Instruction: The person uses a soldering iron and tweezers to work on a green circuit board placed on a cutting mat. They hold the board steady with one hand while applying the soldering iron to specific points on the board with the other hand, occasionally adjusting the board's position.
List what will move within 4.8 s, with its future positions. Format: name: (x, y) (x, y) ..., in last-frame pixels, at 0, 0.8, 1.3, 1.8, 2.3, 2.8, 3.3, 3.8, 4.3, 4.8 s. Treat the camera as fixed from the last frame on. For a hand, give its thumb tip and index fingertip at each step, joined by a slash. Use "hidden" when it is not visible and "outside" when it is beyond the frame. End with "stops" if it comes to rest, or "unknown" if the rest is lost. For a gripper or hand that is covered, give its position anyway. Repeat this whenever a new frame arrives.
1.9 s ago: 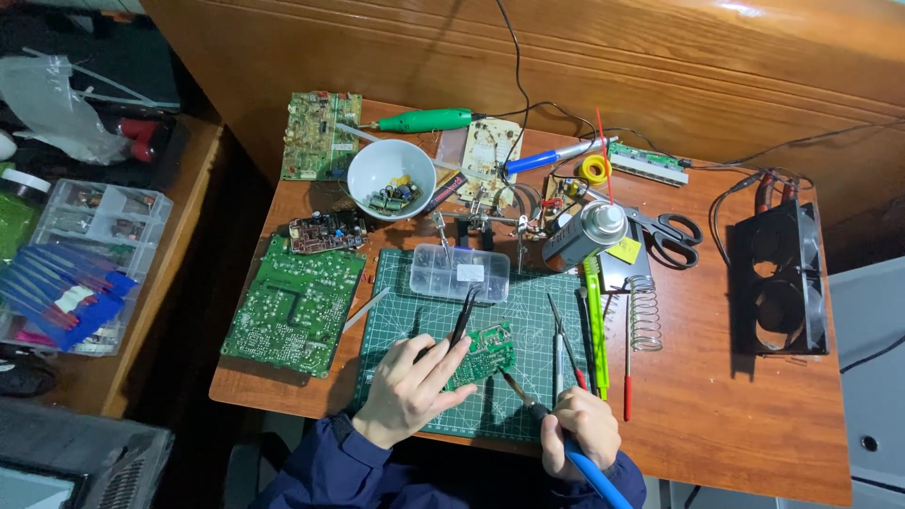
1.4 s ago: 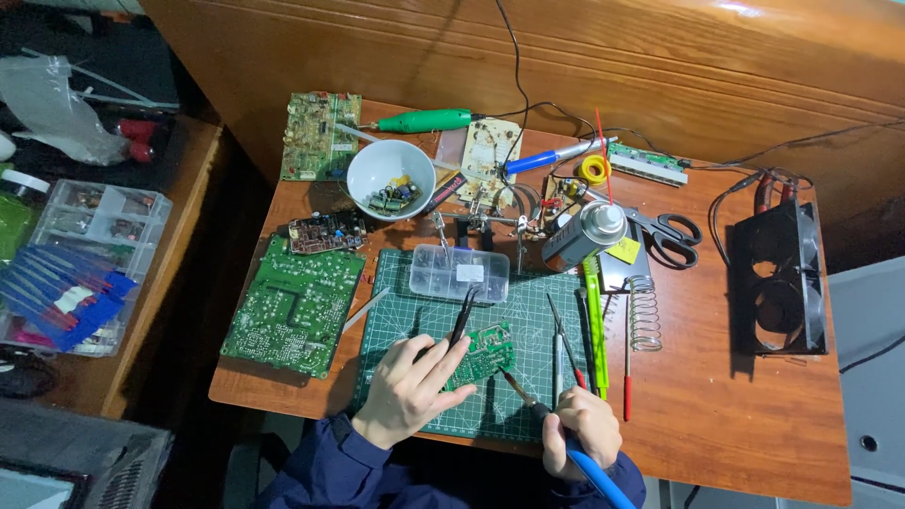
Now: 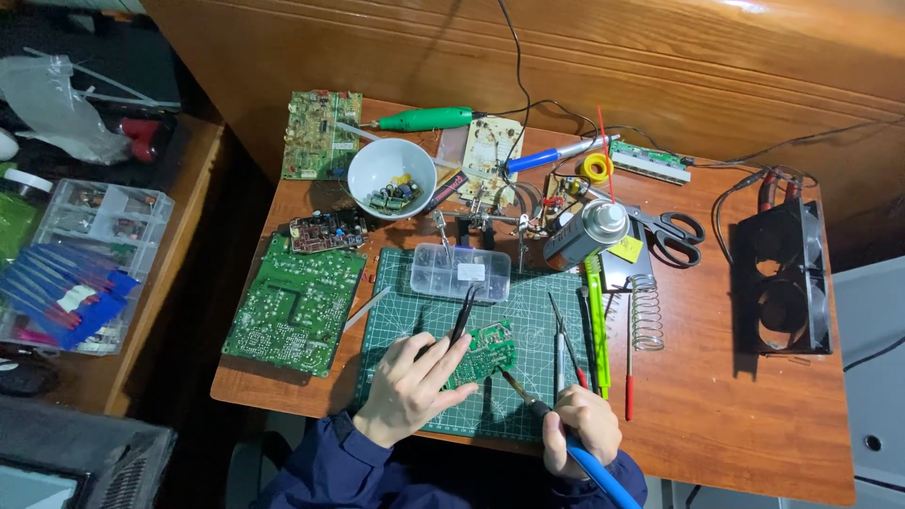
blue-handled soldering iron: (568, 437) (573, 439) (565, 439) (568, 439) (571, 437) (572, 437) (574, 435) (576, 437) (599, 441) (595, 425)
right hand: (550, 410)/(558, 429) (564, 418)/(567, 432) (552, 417)/(561, 435) (552, 417)/(559, 435) (560, 415)/(565, 434) (562, 411)/(564, 430) (564, 409)/(567, 428) (572, 414)/(570, 432) (595, 425)/(594, 414) (577, 410)/(589, 393)

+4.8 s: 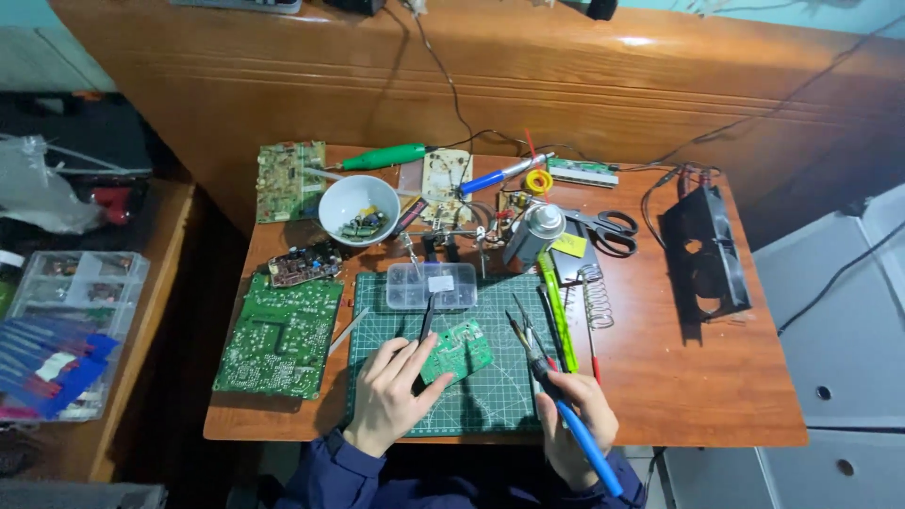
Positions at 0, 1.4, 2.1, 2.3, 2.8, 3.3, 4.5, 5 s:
blue-handled soldering iron: (561, 406) (577, 385) (569, 378) (572, 379) (580, 383) (554, 396) (544, 413) (542, 412)
black tweezers: (427, 321) (455, 318) (478, 309) (485, 310) (475, 313) (428, 380) hidden hidden
left hand: (449, 374)/(431, 336) (434, 336)/(449, 313) (467, 314)/(470, 307) (458, 313)/(472, 309) (460, 318)/(460, 315) (418, 389)/(421, 380) (427, 387)/(428, 380) (425, 388)/(428, 380)
right hand: (543, 396)/(552, 378) (570, 377)/(573, 365) (567, 377)/(571, 367) (570, 380)/(572, 368) (581, 380)/(579, 365) (557, 391)/(542, 371) (531, 392)/(536, 410) (529, 392)/(537, 412)

